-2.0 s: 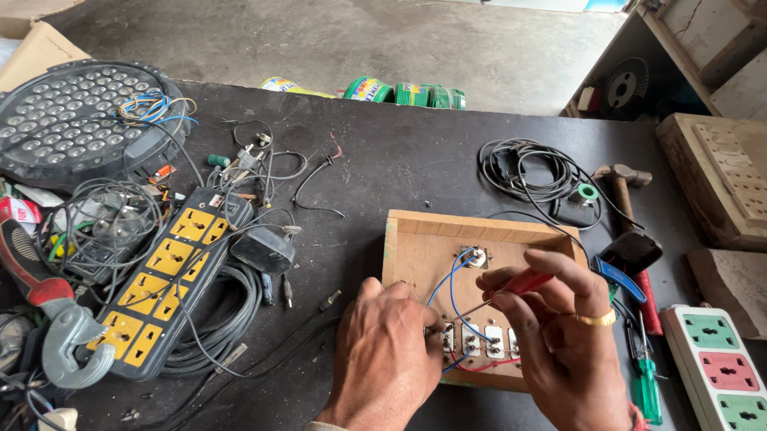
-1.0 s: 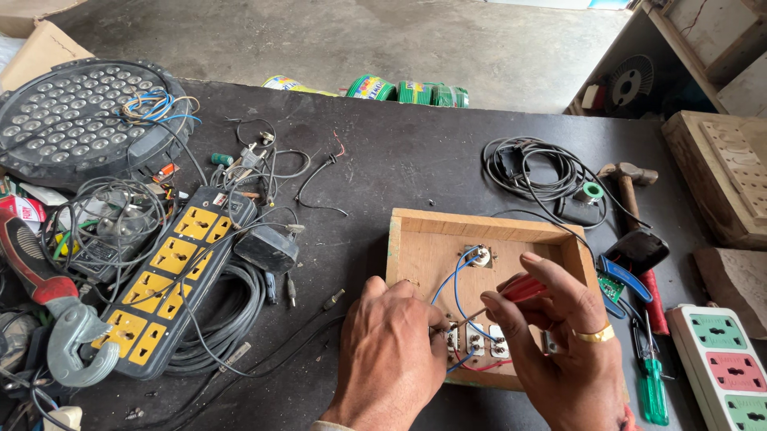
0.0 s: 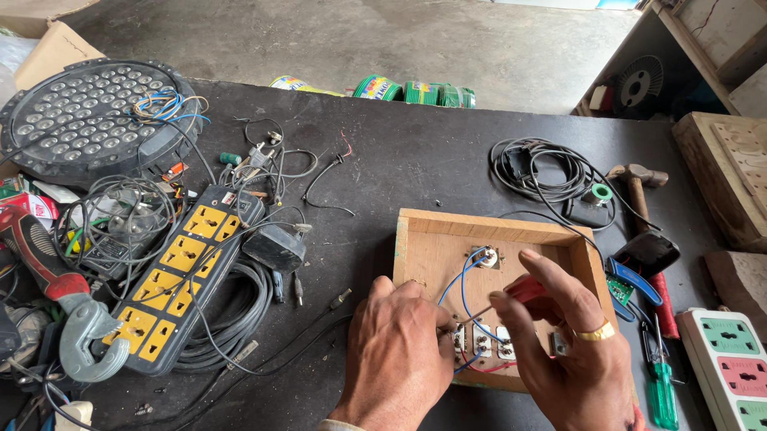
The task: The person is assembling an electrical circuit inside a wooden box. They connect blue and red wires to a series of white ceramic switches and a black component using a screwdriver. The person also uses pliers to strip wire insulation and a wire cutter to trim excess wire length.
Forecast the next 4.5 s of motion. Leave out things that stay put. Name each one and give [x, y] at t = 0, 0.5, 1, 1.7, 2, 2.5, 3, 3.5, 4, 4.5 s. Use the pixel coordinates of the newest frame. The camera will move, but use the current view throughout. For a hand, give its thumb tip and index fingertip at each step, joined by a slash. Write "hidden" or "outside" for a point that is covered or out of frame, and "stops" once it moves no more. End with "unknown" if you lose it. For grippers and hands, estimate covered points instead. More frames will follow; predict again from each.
red-handled screwdriver: [515, 293] [501, 297] [490, 300] [490, 305] [488, 299] [495, 300] [619, 353] [689, 382] [666, 374] [636, 362]
blue jumper wire: [464, 365] [463, 365] [462, 365] [463, 365] [463, 364] [463, 365] [454, 378] [468, 360] stops
left hand: [451, 347]/[442, 329] [444, 347]/[440, 328] [445, 343]/[439, 329] [446, 345]/[441, 328] [446, 344]/[441, 333] [445, 343]/[442, 331] [456, 330]/[454, 318] [466, 330]/[453, 328] [468, 330]/[456, 325] [469, 337]/[460, 330]
right hand: [501, 309]/[529, 256] [513, 296]/[517, 245] [505, 303]/[504, 247] [498, 307]/[500, 252] [501, 302]/[493, 248] [508, 301]/[504, 243] [638, 271]/[620, 255] [638, 330]/[633, 325] [501, 350]/[492, 319] [495, 342]/[485, 326]

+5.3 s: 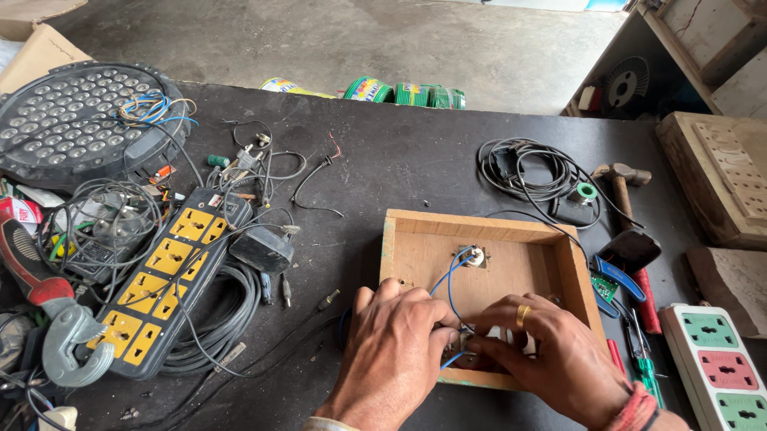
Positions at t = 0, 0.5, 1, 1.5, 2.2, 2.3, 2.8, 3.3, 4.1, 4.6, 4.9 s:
blue jumper wire: [451, 362] [453, 359] [453, 360] [456, 361] [454, 377] [448, 385] [460, 361] [457, 373] [457, 385] [463, 364] [461, 362]
left hand: [456, 335]/[450, 325] [456, 338]/[450, 328] [456, 338]/[450, 328] [455, 343]/[449, 332] [452, 347]/[449, 348] [451, 348]/[448, 350] [454, 342]/[450, 337] stops
right hand: [472, 345]/[462, 318] [492, 321]/[497, 318] [484, 337]/[475, 327] [493, 315]/[501, 326] [486, 347]/[476, 327] [485, 343]/[476, 327] [493, 339]/[478, 325] [492, 338]/[477, 322] stops

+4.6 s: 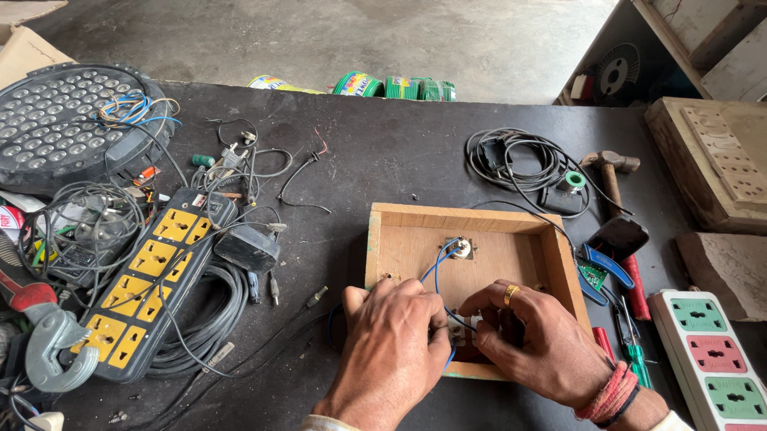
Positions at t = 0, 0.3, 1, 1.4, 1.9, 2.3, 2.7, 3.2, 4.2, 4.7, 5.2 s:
red-handled screwdriver: [604, 345] [604, 345] [604, 345] [604, 345] [604, 345] [604, 345] [665, 264] [503, 289] [492, 299] [473, 314] [460, 317]
right hand: [476, 330]/[463, 309] [478, 330]/[462, 311] [474, 330]/[461, 311] [474, 333]/[461, 311] [479, 327]/[469, 312] [613, 335]/[611, 317] [639, 285]/[643, 253] [499, 303]/[521, 249] [487, 315]/[499, 261] [497, 312]/[487, 264] [487, 317]/[472, 264]

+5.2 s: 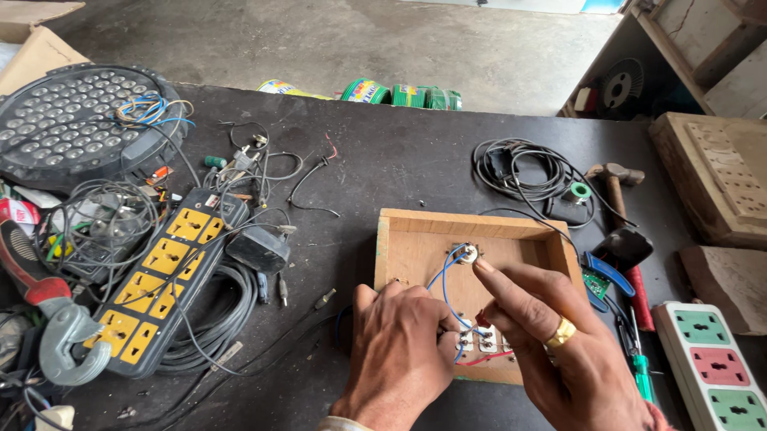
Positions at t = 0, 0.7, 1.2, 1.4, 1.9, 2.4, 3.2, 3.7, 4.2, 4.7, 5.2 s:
red-handled screwdriver: [483, 320] [482, 323] [480, 312] [483, 315] [489, 310] [493, 307] [627, 288] hidden hidden hidden [613, 322]
wooden switch box: [479, 298] [479, 298] [479, 298] [479, 298] [479, 298] [479, 298] [460, 299] [430, 308] [422, 312] [426, 311] [431, 313]
blue jumper wire: [459, 354] [455, 356] [456, 355] [455, 354] [456, 356] [457, 355] [459, 354] [413, 370] stops
short blue wire piece: hidden hidden hidden hidden hidden hidden hidden hidden hidden [657, 285] [490, 310]
left hand: [451, 336]/[448, 333] [448, 345]/[447, 334] [446, 341]/[445, 339] [445, 343]/[446, 334] [444, 341]/[446, 336] [446, 336]/[442, 339] [444, 330]/[433, 330] [413, 328]/[404, 328] [354, 283]/[318, 248] [343, 293]/[314, 248] [467, 319]/[438, 275]
right hand: [498, 323]/[485, 270] [492, 323]/[487, 262] [500, 314]/[489, 275] [494, 321]/[481, 273] [499, 314]/[492, 268] [497, 315]/[493, 274] [540, 286]/[562, 277] [563, 301]/[562, 301] [639, 308]/[638, 303] [680, 298]/[691, 302] [517, 334]/[512, 326]

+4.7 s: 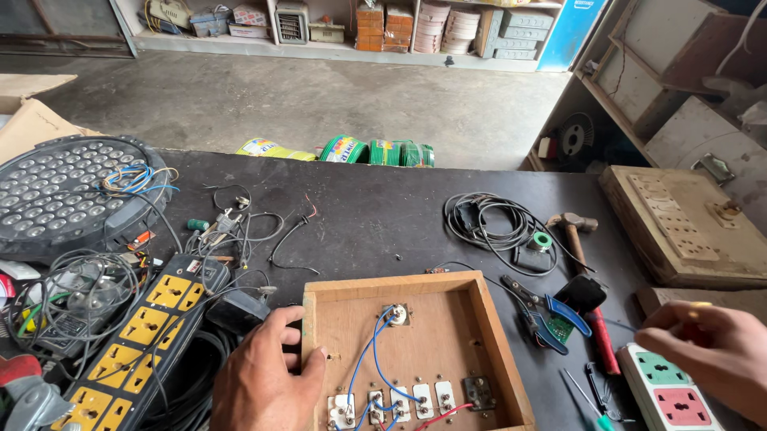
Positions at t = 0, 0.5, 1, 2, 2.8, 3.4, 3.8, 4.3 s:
red-handled screwdriver: hidden [544, 371] [542, 396] [535, 378] [553, 366] [556, 377] [544, 387] [541, 388]
short blue wire piece: [621, 324] [466, 362] [454, 387] [444, 373] [361, 346] [439, 379] [451, 387] [455, 387]
left hand: [326, 352]/[298, 308] [442, 374]/[415, 330] [430, 376]/[427, 360] [438, 377]/[436, 357] [364, 349]/[368, 324] [442, 383]/[436, 377] [452, 392]/[451, 381] [459, 393]/[456, 382]
right hand: [642, 337]/[653, 340] [492, 385]/[487, 376] [494, 414]/[486, 401] [483, 388]/[485, 372] [508, 373]/[513, 354] [511, 388]/[507, 379] [505, 396]/[503, 385] [507, 398]/[502, 387]

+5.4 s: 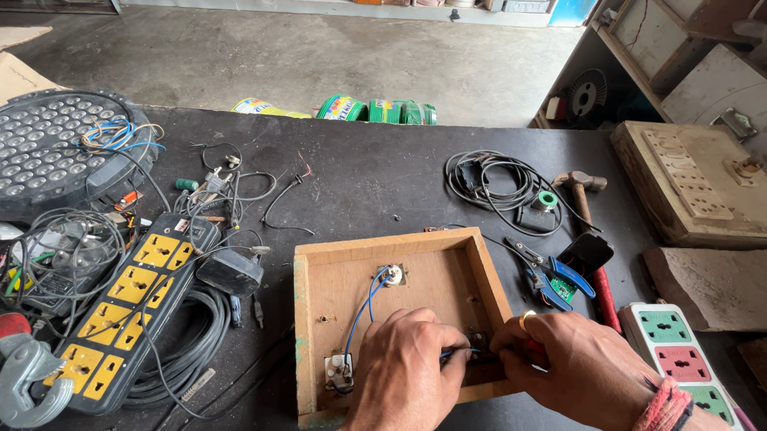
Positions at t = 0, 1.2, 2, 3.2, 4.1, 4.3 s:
red-handled screwdriver: [532, 351] [528, 352] [548, 341] hidden hidden hidden
short blue wire piece: [455, 352] [453, 359] [427, 343] [459, 324] [454, 340] [453, 338]
left hand: [462, 357]/[460, 347] [466, 360]/[458, 354] [450, 338]/[443, 331] [433, 328]/[446, 319] [442, 347]/[445, 342] [445, 340]/[441, 335]
right hand: [513, 366]/[503, 352] [507, 367]/[499, 352] [494, 354]/[482, 321] [477, 315]/[475, 329] [473, 328]/[470, 342] [472, 331]/[465, 340]

